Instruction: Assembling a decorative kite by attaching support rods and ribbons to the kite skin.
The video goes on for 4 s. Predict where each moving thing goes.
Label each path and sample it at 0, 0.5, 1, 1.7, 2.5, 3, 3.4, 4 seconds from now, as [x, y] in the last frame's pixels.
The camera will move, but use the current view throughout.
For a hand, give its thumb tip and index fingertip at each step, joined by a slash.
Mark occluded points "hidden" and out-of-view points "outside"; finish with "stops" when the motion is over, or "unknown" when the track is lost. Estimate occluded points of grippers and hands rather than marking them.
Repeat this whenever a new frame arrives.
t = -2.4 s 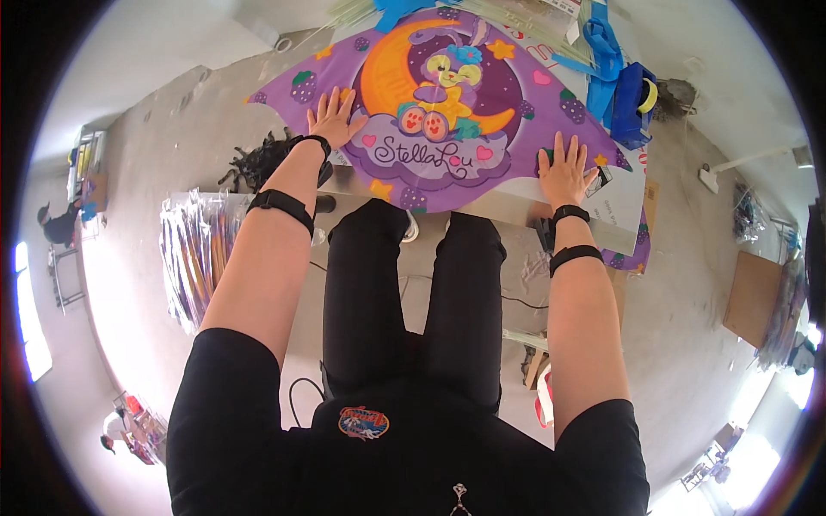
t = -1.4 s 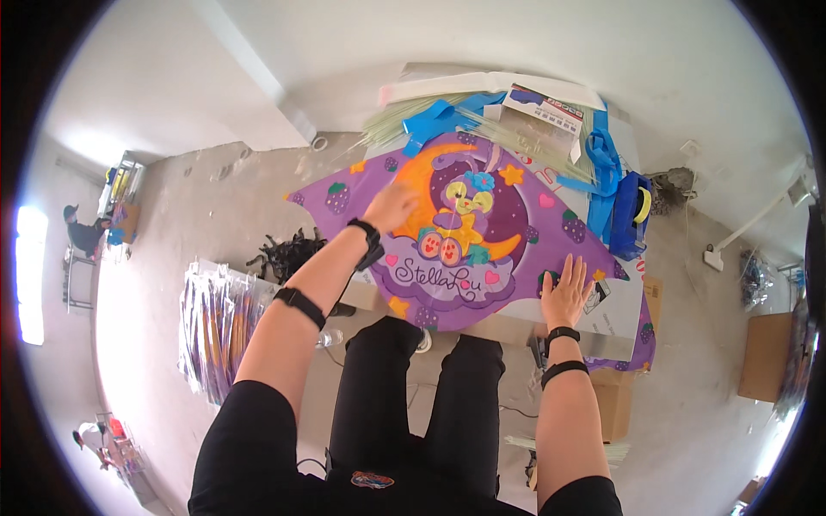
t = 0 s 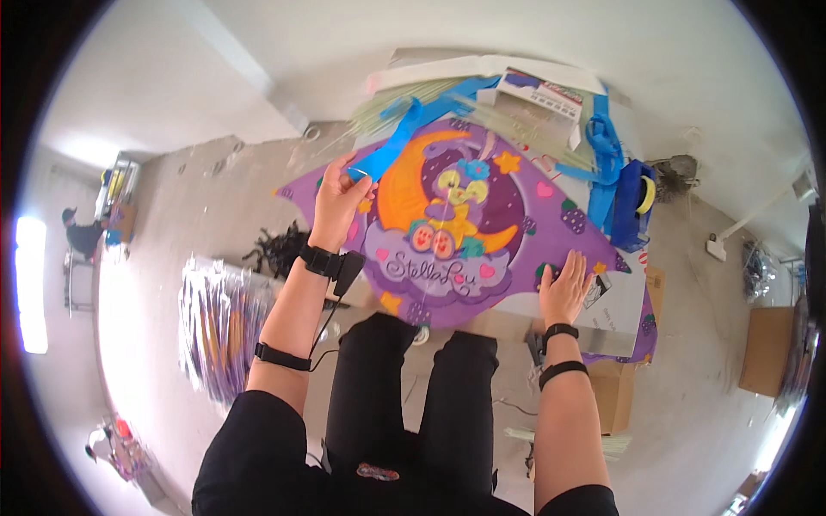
blue ribbon strip: [386, 152] [413, 236] [412, 222] stops
blue ribbon strip: [454, 98] [454, 98] [454, 98] [465, 95] [141, 299] outside outside outside
left hand: [368, 178]/[359, 154] [391, 244]/[393, 249] [422, 133]/[422, 124] [420, 112]/[413, 116] [300, 150]/[295, 149] [434, 475]/[432, 468] [385, 484]/[425, 482] [235, 505]/[285, 502]

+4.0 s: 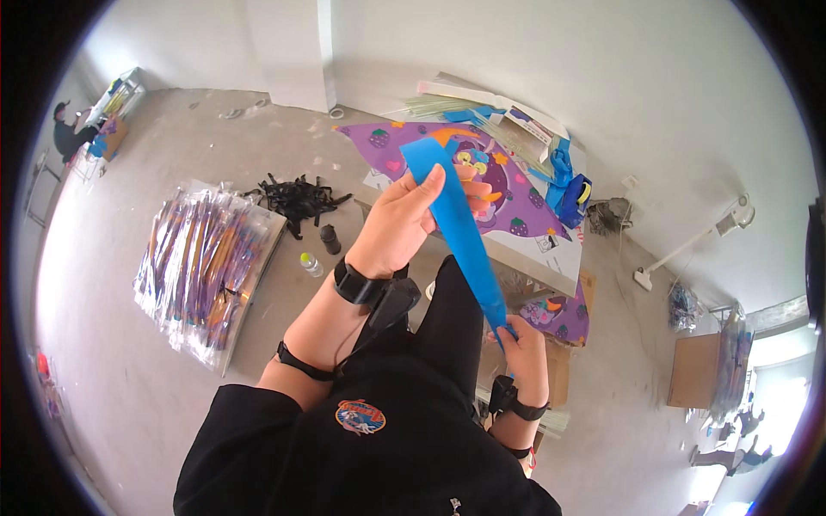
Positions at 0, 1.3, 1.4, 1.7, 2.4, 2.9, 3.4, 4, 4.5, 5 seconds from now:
blue ribbon strip: [437, 173] [437, 173] [437, 173] [437, 173] [437, 173] [437, 173] [437, 173] [438, 171] [514, 264] [487, 273]
blue ribbon strip: [458, 232] [508, 233] [508, 233] [511, 234] [510, 243] [502, 244] [508, 241] [522, 257] [524, 211] [554, 225]
left hand: [436, 167]/[470, 172] [482, 246]/[495, 219] [481, 246]/[494, 219] [482, 245]/[499, 224] [480, 246]/[496, 232] [475, 243]/[481, 237] [462, 212]/[461, 209] [434, 189]/[436, 188] [462, 272]/[471, 278] [454, 252]/[449, 273]
right hand: [499, 330]/[497, 321] [488, 248]/[506, 232] [488, 248]/[505, 232] [491, 249]/[509, 233] [488, 254]/[509, 235] [471, 271]/[482, 238] [500, 261]/[503, 254] [529, 265]/[528, 259] [545, 229]/[531, 229] [549, 247]/[547, 243]

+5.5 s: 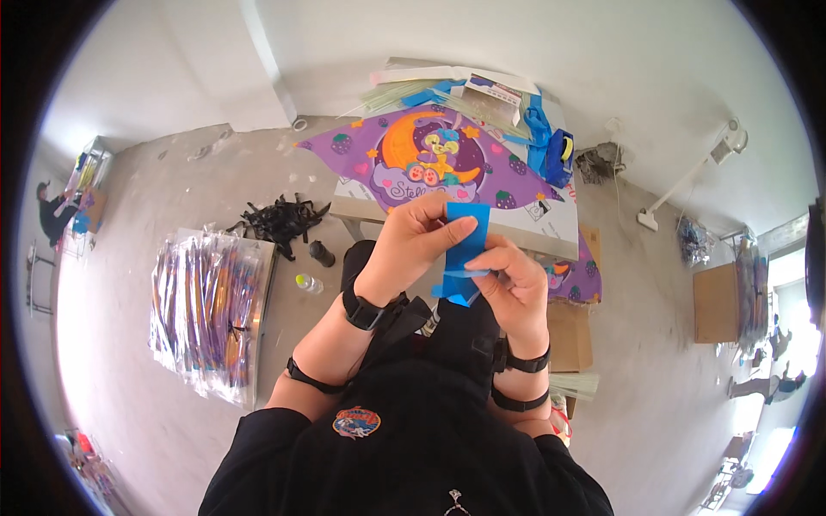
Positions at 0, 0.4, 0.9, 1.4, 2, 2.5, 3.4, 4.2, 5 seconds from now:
blue ribbon strip: [466, 230] [470, 237] [474, 240] [474, 240] [475, 244] [477, 246] [476, 246] [450, 281] [407, 244]
blue ribbon strip: [461, 283] [460, 283] [456, 277] [459, 278] [460, 283] [459, 285] [460, 284] [450, 309] [445, 264]
left hand: [462, 220]/[468, 211] [467, 242]/[471, 209] [464, 243]/[479, 224] [461, 246]/[470, 223] [470, 252]/[464, 228] [461, 249]/[465, 236] [462, 249]/[460, 236] [438, 285]/[436, 287] [405, 229]/[401, 228]
right hand: [469, 271]/[471, 265] [471, 271]/[473, 262] [473, 267]/[474, 260] [476, 268]/[477, 262] [475, 272]/[478, 265] [473, 271]/[476, 264] [476, 270]/[478, 263] [464, 297]/[466, 293] [449, 248]/[449, 250]

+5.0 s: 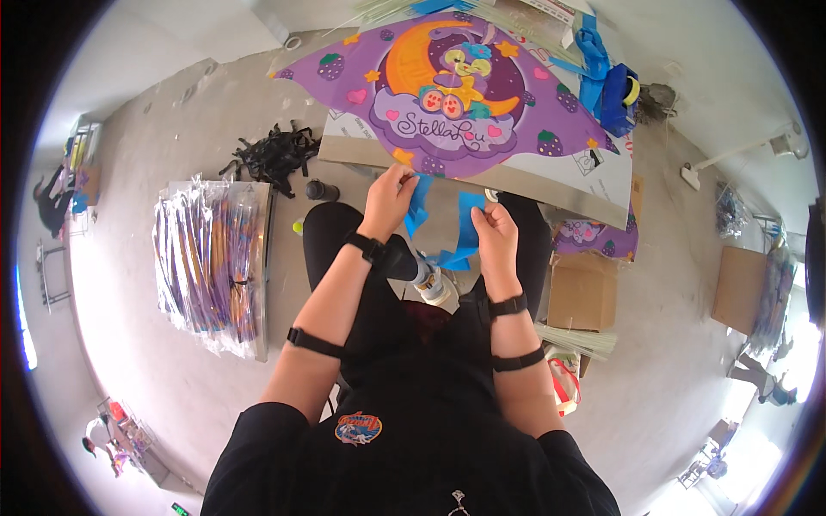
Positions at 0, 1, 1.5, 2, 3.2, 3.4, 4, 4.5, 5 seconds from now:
blue ribbon strip: [467, 230] [449, 192] [443, 186] stops
left hand: [416, 181]/[410, 178] [419, 182]/[423, 169] [415, 200]/[439, 175] stops
right hand: [474, 208]/[473, 211] [451, 189]/[455, 191] [444, 187]/[449, 191] [447, 183]/[447, 189] [445, 181]/[441, 189] [444, 181]/[440, 189] [445, 181]/[441, 190] [443, 181]/[440, 189] [457, 186]/[459, 192]

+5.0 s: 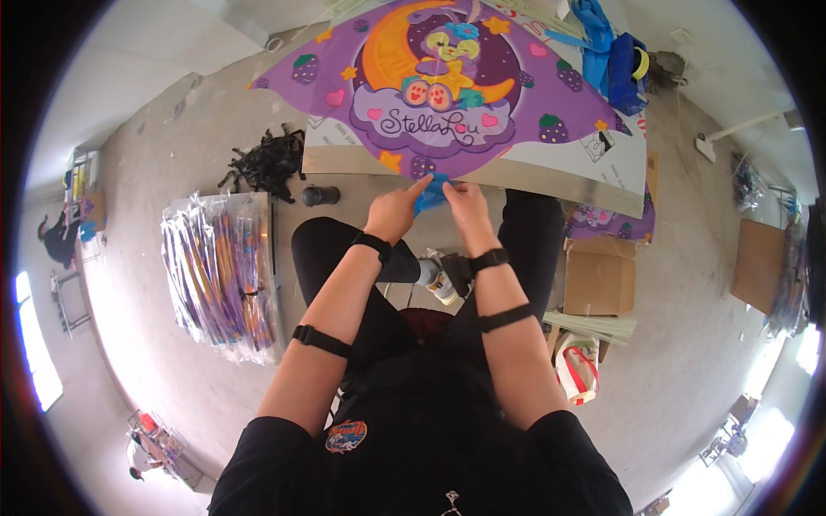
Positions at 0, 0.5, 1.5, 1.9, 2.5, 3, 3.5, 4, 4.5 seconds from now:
blue ribbon strip: [421, 204] [409, 214] [405, 215] [413, 208] [401, 183] stops
blue ribbon strip: [436, 190] [442, 186] [442, 189] [429, 184] [419, 192] [415, 192] [413, 192] [418, 190] [420, 187]
piece of clear tape: hidden hidden [631, 106] [600, 126] [448, 169] [448, 168] [445, 167] stops
left hand: [409, 204]/[431, 176] [402, 209]/[420, 181] [397, 214]/[415, 184] [401, 208]/[421, 178] [408, 202]/[429, 173] stops
right hand: [453, 182]/[457, 187] [643, 110]/[644, 110] [628, 105]/[628, 107] [601, 120]/[597, 120] [445, 167]/[447, 160] [444, 171]/[457, 166] [444, 168]/[458, 163] [441, 165]/[458, 160] [440, 170]/[466, 159]

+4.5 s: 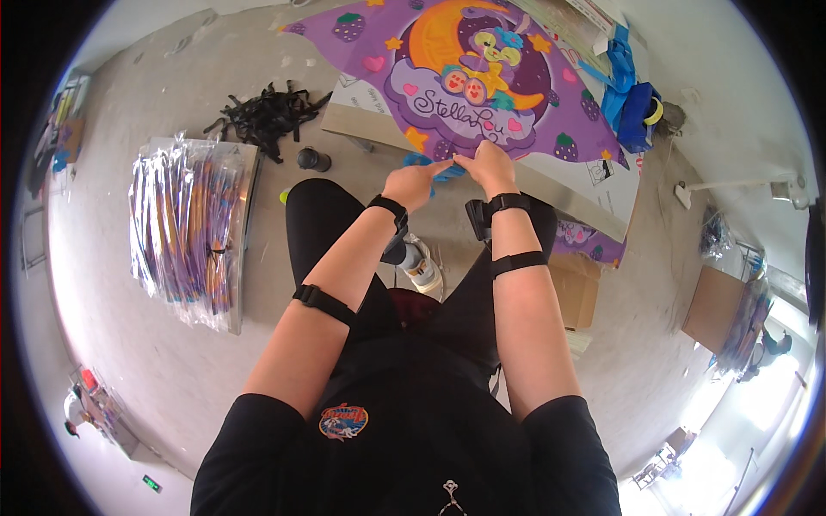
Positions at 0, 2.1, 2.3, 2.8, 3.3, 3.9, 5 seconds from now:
blue ribbon strip: [416, 160] [392, 173] [395, 177] [417, 168] [418, 172] [419, 171] [433, 176]
blue ribbon strip: [448, 170] [467, 169] stops
left hand: [421, 182]/[448, 162] [393, 164]/[399, 162] [392, 164]/[398, 164] [410, 155]/[406, 155] [396, 170]/[422, 154] [400, 171]/[423, 156] [401, 172]/[432, 153]
right hand: [456, 161]/[480, 156] [400, 204]/[406, 182] [398, 203]/[406, 184] [420, 170]/[417, 180] [425, 172]/[416, 182] [425, 172]/[416, 179] [496, 178]/[495, 176]

